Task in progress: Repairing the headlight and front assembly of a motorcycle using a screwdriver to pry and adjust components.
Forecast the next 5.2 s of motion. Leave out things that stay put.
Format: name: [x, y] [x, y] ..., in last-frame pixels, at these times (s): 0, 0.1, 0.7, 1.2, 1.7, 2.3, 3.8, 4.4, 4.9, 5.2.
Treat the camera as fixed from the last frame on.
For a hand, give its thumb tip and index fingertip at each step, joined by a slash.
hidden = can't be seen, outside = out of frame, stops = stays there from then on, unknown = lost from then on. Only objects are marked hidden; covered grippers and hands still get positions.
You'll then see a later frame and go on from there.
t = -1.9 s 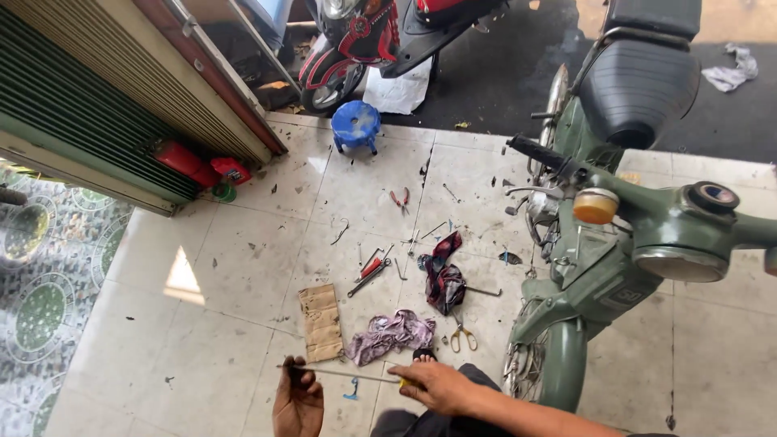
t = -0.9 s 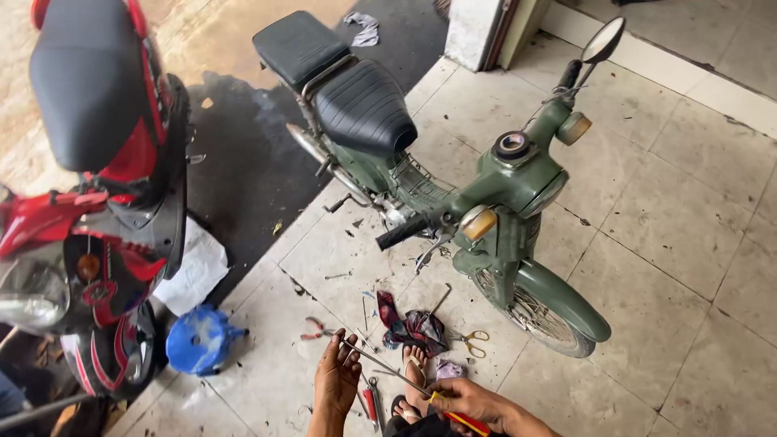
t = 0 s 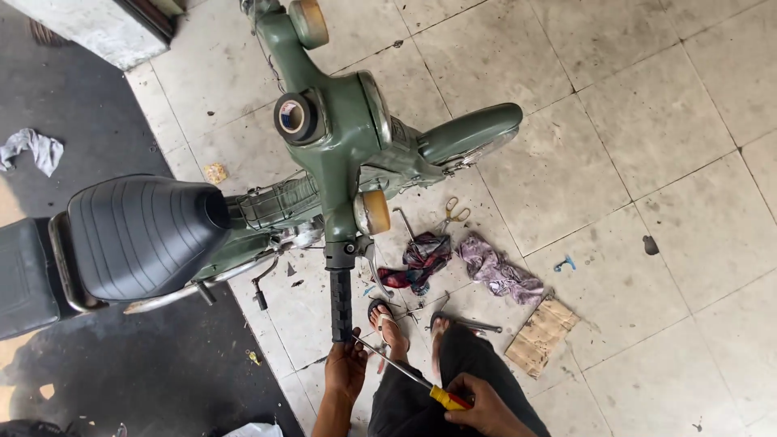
yellow and red screwdriver: [420, 382] [420, 373] [409, 266] [414, 250] [404, 218] stops
left hand: [341, 336]/[350, 327] [348, 330]/[353, 318] [384, 231]/[389, 233] [384, 203]/[388, 200] [364, 153]/[369, 144] [365, 147]/[368, 139] [370, 157]/[373, 153] [375, 162]/[372, 142] [381, 164]/[381, 152] [382, 168]/[385, 155]

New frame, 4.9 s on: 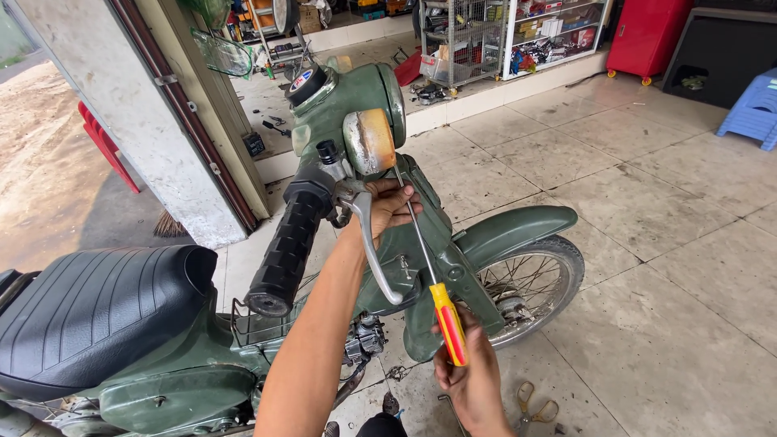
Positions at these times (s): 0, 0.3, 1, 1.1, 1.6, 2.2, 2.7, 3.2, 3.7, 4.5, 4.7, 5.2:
yellow and red screwdriver: [432, 274] [436, 273] [440, 271] [442, 271] [439, 272] [441, 268] [437, 270] [441, 270] [434, 270] [437, 268] [437, 269] [445, 263]
left hand: [409, 189]/[412, 187] [410, 190]/[417, 187] [415, 194]/[411, 194] [413, 191]/[414, 191] [415, 194]/[417, 196] [415, 201]/[421, 197] [419, 202]/[420, 199] [420, 206]/[418, 205] [421, 205]/[415, 205] [418, 204]/[423, 204] [421, 202]/[420, 209] [423, 205]/[429, 203]
right hand: [457, 334]/[453, 307] [474, 331]/[446, 313] [456, 346]/[471, 311] [464, 343]/[475, 310] [475, 340]/[458, 320] [494, 326]/[456, 312] [479, 331]/[450, 305] [462, 344]/[465, 308] [460, 347]/[468, 314] [476, 327]/[455, 301] [461, 339]/[463, 310] [483, 331]/[476, 303]

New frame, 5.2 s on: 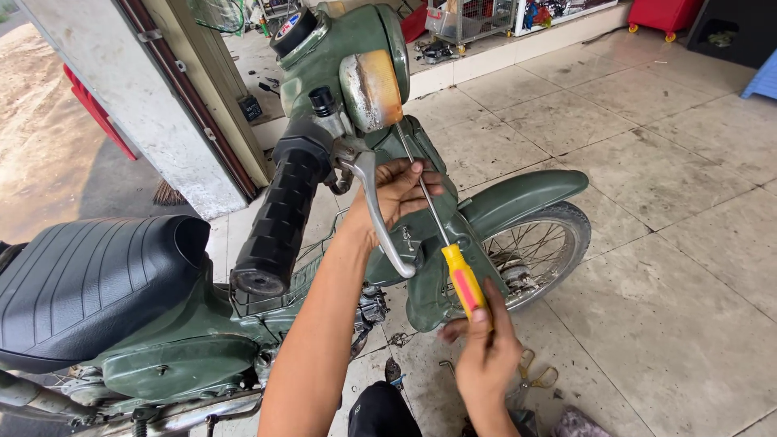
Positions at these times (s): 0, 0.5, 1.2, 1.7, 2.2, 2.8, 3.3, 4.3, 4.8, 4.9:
left hand: [421, 172]/[429, 171] [424, 174]/[434, 171] [428, 169]/[426, 171] [431, 169]/[433, 171] [369, 119]/[401, 94] [393, 120]/[407, 93] [386, 121]/[396, 108] [391, 124]/[386, 128] [393, 123]/[389, 122] [391, 119]/[388, 120]
right hand: [483, 307]/[477, 278] [495, 306]/[481, 283] [470, 319]/[490, 280] [468, 314]/[492, 281] [461, 312]/[484, 279] [490, 296]/[476, 274] [484, 282]/[477, 263] [480, 275]/[467, 269] [484, 276]/[480, 255] [496, 266]/[472, 259]

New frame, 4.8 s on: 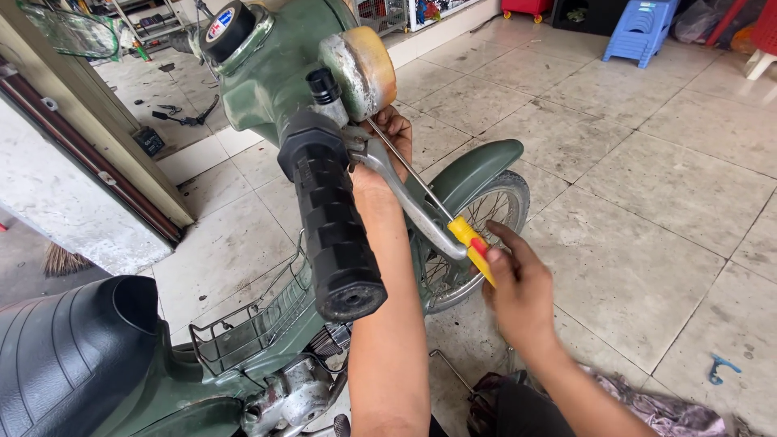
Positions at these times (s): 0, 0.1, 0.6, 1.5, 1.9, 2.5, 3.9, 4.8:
green motorcycle's handlebar and front assembly: [289, 51] [289, 51] [289, 51] [289, 51] [289, 51] [289, 51] [289, 51] [432, 18]
left hand: [365, 118]/[362, 117] [364, 114]/[362, 115] [353, 114]/[360, 107] [363, 115]/[356, 120] [355, 119]/[363, 101] [350, 123]/[355, 104] [353, 129]/[359, 114] [458, 294]/[421, 259]
right hand: [496, 246]/[483, 228] [504, 234]/[473, 236] [497, 238]/[476, 224] [524, 223]/[488, 223] [526, 238]/[489, 245] [494, 277]/[492, 252] [514, 263]/[476, 255] [489, 265]/[455, 262]

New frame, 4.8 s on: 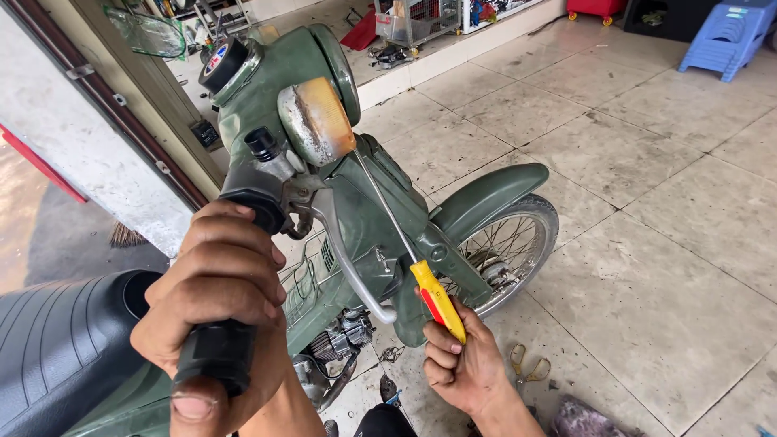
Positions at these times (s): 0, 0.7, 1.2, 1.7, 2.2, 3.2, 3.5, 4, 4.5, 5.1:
yellow and red screwdriver: [410, 252] [400, 271] [383, 284] [354, 284] [360, 280] [357, 282] [355, 291] [360, 295] [361, 287] [352, 290]
green motorcycle's handlebar and front assembly: [279, 85] [274, 87] [270, 98] [280, 106] [314, 110] [321, 109] stops
left hand: [194, 395]/[268, 322] [167, 421]/[204, 361] [9, 427]/[128, 398] [309, 118]/[220, 66] [352, 55]/[301, 29] [346, 45]/[298, 33] [350, 47]/[299, 32] [348, 47]/[296, 32] [349, 49]/[297, 35] [353, 50]/[305, 40]
right hand: [457, 300]/[423, 292] [426, 320]/[408, 311] [406, 332]/[392, 316] [354, 344]/[360, 326] [372, 330]/[363, 319] [370, 329]/[349, 329] [372, 335]/[342, 336] [372, 335]/[352, 336] [377, 333]/[363, 317] [359, 340]/[348, 324]

